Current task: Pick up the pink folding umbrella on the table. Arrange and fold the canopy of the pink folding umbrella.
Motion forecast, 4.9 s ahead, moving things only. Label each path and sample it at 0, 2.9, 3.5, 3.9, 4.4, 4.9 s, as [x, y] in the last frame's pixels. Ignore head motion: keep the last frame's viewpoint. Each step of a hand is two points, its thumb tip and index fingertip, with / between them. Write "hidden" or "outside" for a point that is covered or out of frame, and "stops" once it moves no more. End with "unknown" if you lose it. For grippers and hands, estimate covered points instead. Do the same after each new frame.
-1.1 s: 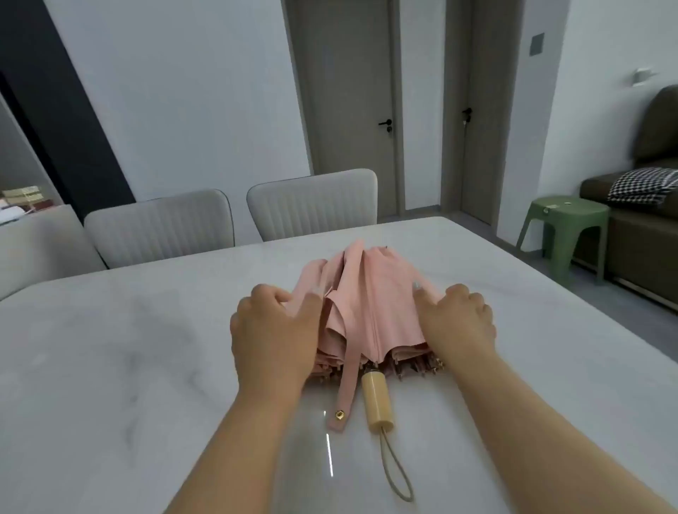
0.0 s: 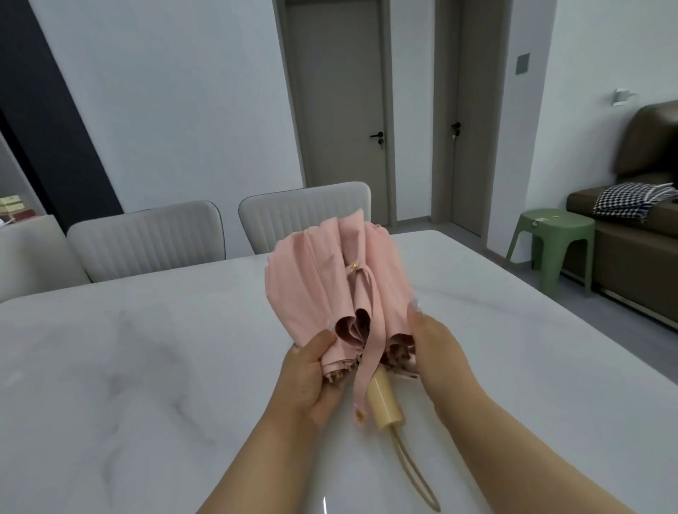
pink folding umbrella: [350, 302] [349, 291] [343, 296] [352, 293] [355, 288] [367, 287]
left hand: [342, 335]/[346, 329] [311, 175]/[299, 181] [316, 176]/[302, 188] [288, 199]/[284, 203] [320, 240]/[315, 190] [323, 293]/[318, 255]
right hand: [410, 300]/[397, 330] [436, 231]/[403, 284] [398, 309]/[371, 379] [402, 307]/[383, 377] [418, 299]/[385, 361] [377, 322]/[386, 365]

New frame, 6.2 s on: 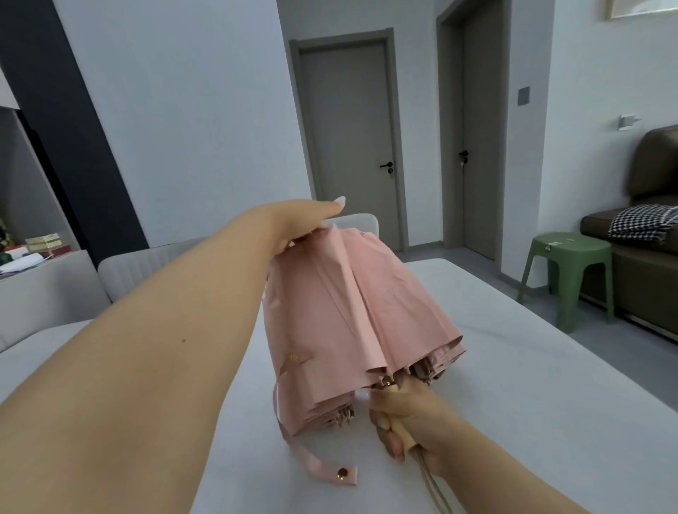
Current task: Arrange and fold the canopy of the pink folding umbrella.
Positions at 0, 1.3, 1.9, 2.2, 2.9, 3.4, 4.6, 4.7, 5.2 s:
pink folding umbrella: [355, 323] [354, 319] [363, 321] [364, 316] [358, 315] [365, 323] [370, 327] [367, 330] [363, 328]
left hand: [347, 203]/[333, 246] [327, 219]/[322, 220] [340, 238]/[308, 232] [321, 252]/[288, 247] [316, 264]/[317, 282] [321, 279]/[328, 307] [371, 221]/[362, 232] [364, 222]/[358, 239] [357, 212]/[355, 238]
right hand: [353, 399]/[378, 415] [386, 376]/[369, 386] [377, 356]/[369, 396] [390, 343]/[383, 402] [363, 378]/[354, 410] [359, 389]/[348, 412] [358, 385]/[369, 422] [356, 390]/[367, 424] [352, 393]/[358, 407]

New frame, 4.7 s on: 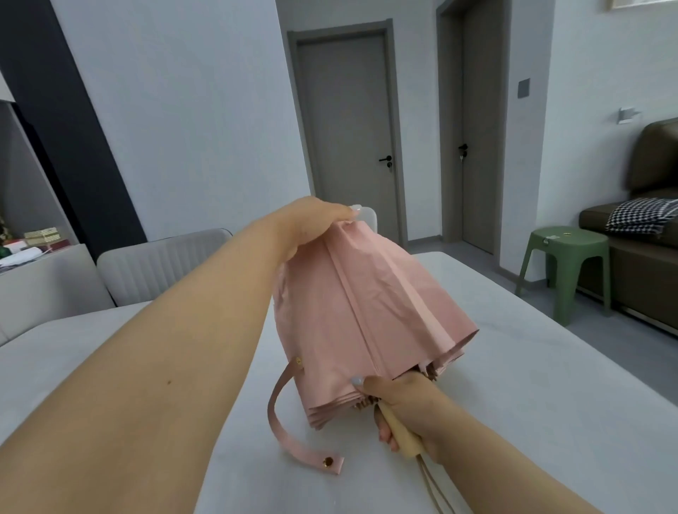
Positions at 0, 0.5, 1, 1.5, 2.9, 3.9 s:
pink folding umbrella: [363, 320] [359, 318] [353, 327] [356, 324] [348, 325] [358, 318]
left hand: [360, 214]/[355, 231] [353, 204]/[351, 229] [347, 223]/[344, 228] [331, 227]/[325, 223] [292, 249]/[302, 247] [266, 244]/[266, 250]
right hand: [352, 379]/[363, 411] [348, 381]/[355, 395] [344, 393]/[351, 406] [346, 388]/[355, 395] [378, 355]/[347, 392] [357, 369]/[360, 401]

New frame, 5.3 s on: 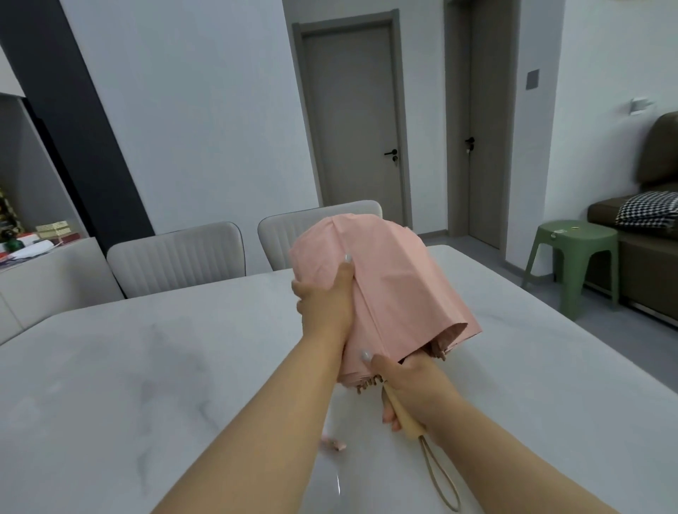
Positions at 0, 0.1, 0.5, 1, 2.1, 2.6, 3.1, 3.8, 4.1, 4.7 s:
pink folding umbrella: [376, 300] [369, 303] [367, 307] [386, 301] [369, 307] [364, 310] [362, 313] [359, 318] [365, 308] [363, 311]
left hand: [350, 258]/[302, 278] [346, 254]/[315, 289] [340, 268]/[345, 281] [346, 263]/[357, 278] [343, 204]/[336, 229] [332, 223]/[330, 227] [332, 223]/[320, 226] [330, 230]/[321, 228] [316, 219]/[323, 205] [327, 231]/[330, 220]
right hand: [364, 353]/[377, 380] [360, 357]/[372, 381] [355, 364]/[370, 350] [361, 373]/[369, 381] [360, 386]/[365, 393] [360, 395]/[366, 400] [362, 405]/[364, 401] [357, 397]/[361, 409] [362, 384]/[364, 389] [358, 393]/[364, 402]

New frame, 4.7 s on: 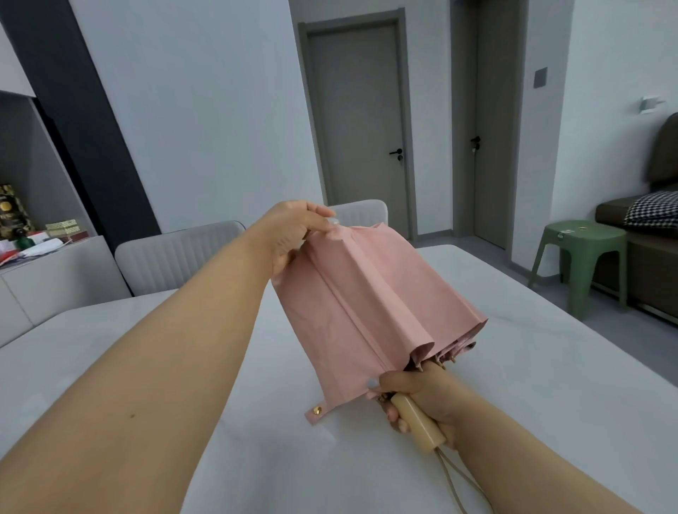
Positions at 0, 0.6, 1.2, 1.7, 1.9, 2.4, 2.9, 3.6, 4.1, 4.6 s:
pink folding umbrella: [371, 309] [385, 305] [402, 300] [392, 302] [389, 302] stops
left hand: [335, 229]/[337, 219] [340, 218]/[340, 231] [415, 325]/[398, 335] [330, 211]/[331, 220] [343, 211]/[328, 224] [332, 214]/[329, 223] [344, 212]/[334, 229] [307, 244]/[315, 246] [307, 237]/[304, 234] [300, 242]/[297, 236]
right hand: [365, 391]/[372, 401] [370, 380]/[374, 391] [381, 373]/[385, 373] [380, 377]/[379, 383] [380, 378]/[381, 385] [376, 377]/[379, 383] [371, 379]/[378, 389] [406, 342]/[381, 363] [391, 361]/[383, 364] [376, 362]/[381, 371]

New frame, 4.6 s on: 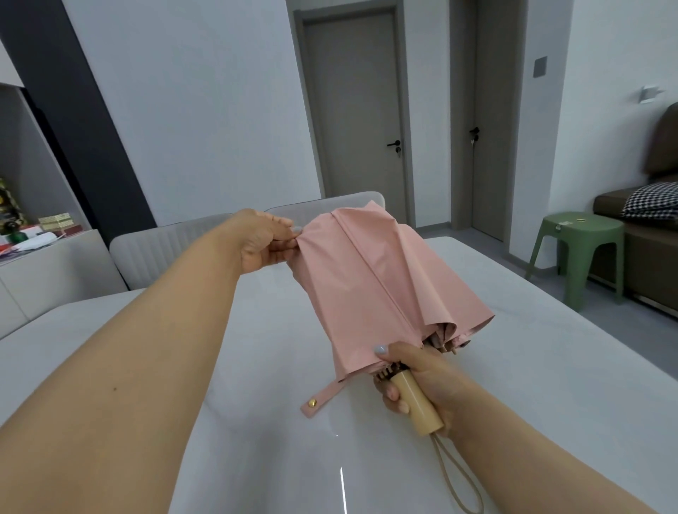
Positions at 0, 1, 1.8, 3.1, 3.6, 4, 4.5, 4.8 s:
pink folding umbrella: [381, 291] [385, 297] [378, 296] [367, 296] [365, 297] [373, 299] [378, 294] [379, 294]
left hand: [294, 234]/[291, 227] [299, 250]/[301, 272] [353, 175]/[333, 209] [348, 181]/[323, 208] [321, 209]/[308, 200] [324, 220]/[336, 209] [310, 241]/[310, 235] [313, 243]/[315, 241]
right hand: [372, 354]/[376, 363] [374, 342]/[369, 371] [364, 356]/[376, 378] [367, 363]/[371, 380] [365, 364]/[370, 379] [368, 362]/[374, 376] [407, 325]/[368, 350] [366, 353]/[367, 364]

